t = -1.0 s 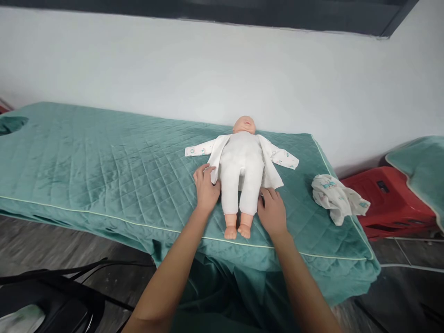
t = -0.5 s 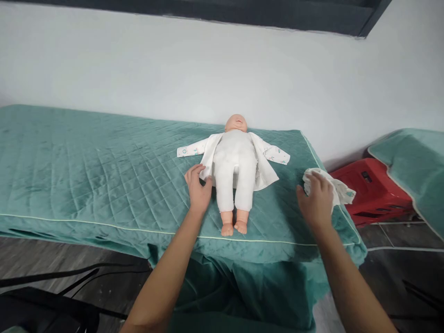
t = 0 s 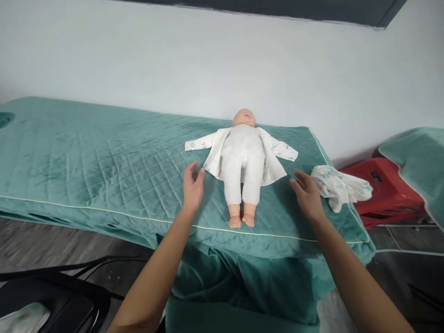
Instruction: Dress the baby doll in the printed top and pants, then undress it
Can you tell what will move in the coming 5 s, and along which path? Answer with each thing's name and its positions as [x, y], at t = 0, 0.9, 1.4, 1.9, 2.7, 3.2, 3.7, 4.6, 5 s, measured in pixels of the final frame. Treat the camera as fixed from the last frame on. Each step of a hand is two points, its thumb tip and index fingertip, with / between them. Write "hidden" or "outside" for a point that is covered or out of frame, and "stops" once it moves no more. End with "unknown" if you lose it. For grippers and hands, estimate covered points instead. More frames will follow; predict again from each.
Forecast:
printed baby top: [218, 142] [219, 140] [220, 139] [220, 135] stops
left hand: [203, 170]/[200, 163] [217, 153]/[215, 153] [224, 147]/[230, 150] [226, 141]/[235, 143] [220, 136]/[228, 137] [194, 131]/[200, 131] [184, 138]/[179, 135] [224, 170]/[219, 152] [220, 168]/[221, 162]
right hand: [292, 180]/[293, 172] [272, 155]/[273, 160] [265, 149]/[255, 153] [262, 141]/[254, 143] [267, 142]/[263, 138] [284, 141]/[283, 138] unknown

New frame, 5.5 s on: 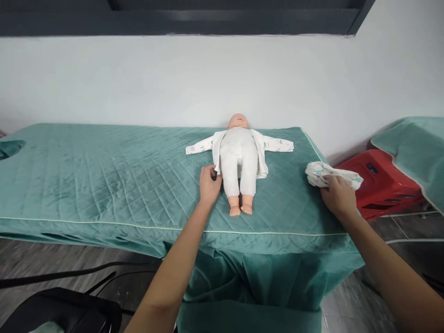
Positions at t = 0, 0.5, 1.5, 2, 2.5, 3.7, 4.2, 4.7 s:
printed baby pants: [332, 176] [255, 189] [181, 185] [248, 197] [242, 198] [244, 201] [242, 217] [240, 216]
left hand: [217, 176]/[217, 169] [249, 217]/[243, 190] [133, 77]/[126, 68] [212, 144]/[200, 157] [246, 190]/[249, 184] [246, 194]/[248, 186] [249, 198]/[248, 197] [255, 201]/[256, 199]
right hand: [320, 187]/[319, 179] [258, 176]/[253, 178] [205, 198]/[186, 197] [252, 113]/[267, 127] [251, 134]/[243, 147] [260, 164]/[249, 163] [253, 204]/[251, 197] [258, 200]/[256, 198]

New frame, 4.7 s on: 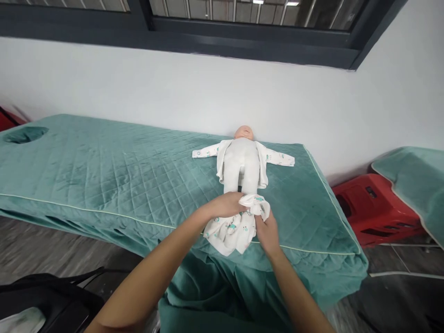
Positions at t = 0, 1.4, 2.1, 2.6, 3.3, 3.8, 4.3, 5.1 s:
printed baby pants: [237, 223] [238, 195] [236, 190] [233, 193] [234, 188] [234, 190] [234, 192] [238, 201]
left hand: [252, 209]/[253, 208] [237, 177]/[236, 171] [231, 182]/[233, 179] [225, 170]/[224, 169] [228, 179]/[229, 171] [225, 178]/[229, 171] [225, 174]/[224, 175] [232, 190]/[227, 192]
right hand: [255, 209]/[254, 207] [259, 181]/[259, 177] [235, 170]/[237, 171] [229, 186]/[224, 179] [233, 173]/[239, 171] [232, 172]/[234, 172] [229, 182]/[225, 180] [235, 184]/[230, 183]

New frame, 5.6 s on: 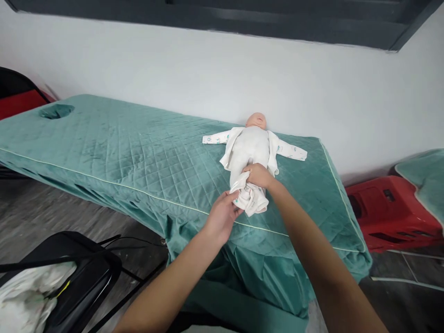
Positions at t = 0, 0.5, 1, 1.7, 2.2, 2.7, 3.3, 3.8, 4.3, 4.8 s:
printed baby pants: [250, 196] [247, 200] [241, 200] [243, 201] [243, 200] [244, 200] [243, 195] [242, 187] [247, 181] [246, 184]
left hand: [242, 190]/[239, 192] [232, 204]/[229, 206] [224, 201]/[222, 205] [231, 196]/[232, 203] [231, 192]/[229, 203] [234, 203]/[232, 200] [225, 187]/[223, 182] [227, 166]/[230, 162] [234, 152]/[237, 151] [230, 151]/[233, 150]
right hand: [243, 179]/[241, 180] [242, 186]/[244, 185] [239, 190]/[242, 185] [239, 189]/[241, 185] [238, 189]/[241, 185] [240, 187]/[239, 182] [240, 183]/[241, 181] [240, 178]/[241, 178] [247, 167]/[245, 163] [238, 173]/[241, 163]

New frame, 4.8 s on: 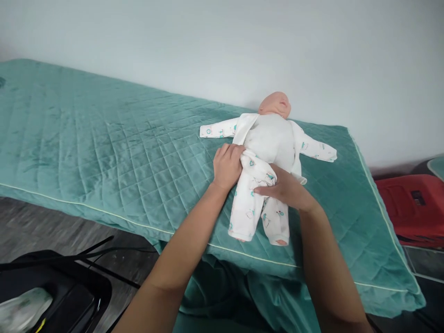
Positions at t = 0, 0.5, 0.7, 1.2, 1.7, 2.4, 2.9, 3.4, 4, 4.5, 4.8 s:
printed baby top: [241, 127] [241, 127] [241, 127] [241, 127] [238, 129] [230, 134] [230, 134] [236, 128] stops
left hand: [240, 153]/[245, 151] [235, 155]/[241, 151] [235, 156]/[240, 151] [233, 160]/[239, 155] [237, 141]/[233, 138] [220, 133]/[215, 132] [213, 141]/[212, 139] [239, 149]/[241, 149] [250, 152]/[246, 153] [257, 162]/[252, 161] [260, 156]/[254, 155]
right hand: [255, 189]/[256, 172] [261, 174]/[261, 169] [264, 171]/[267, 170] [296, 161]/[286, 160] [296, 158]/[302, 156] [319, 158]/[322, 156] [328, 162]/[328, 158] [294, 163]/[292, 173] [297, 163]/[295, 169] [281, 178]/[279, 177] [276, 171]/[273, 168]

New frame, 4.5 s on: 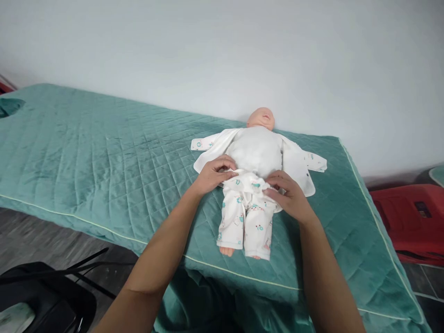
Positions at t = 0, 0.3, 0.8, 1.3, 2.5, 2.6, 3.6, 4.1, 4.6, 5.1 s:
left hand: [239, 174]/[236, 173] [242, 168]/[238, 167] [236, 163]/[233, 163] [233, 158]/[229, 164] [223, 181]/[227, 173] [223, 181]/[225, 177] [230, 170]/[231, 165] [226, 173]/[228, 170] [235, 170]/[236, 167] [236, 173]/[243, 167]
right hand: [264, 190]/[263, 189] [259, 183]/[257, 180] [262, 182]/[270, 185] [277, 165]/[278, 170] [275, 188]/[278, 180] [274, 188]/[278, 180] [276, 172]/[279, 169] [270, 174]/[275, 166] [274, 168]/[278, 164] [274, 170]/[279, 164]

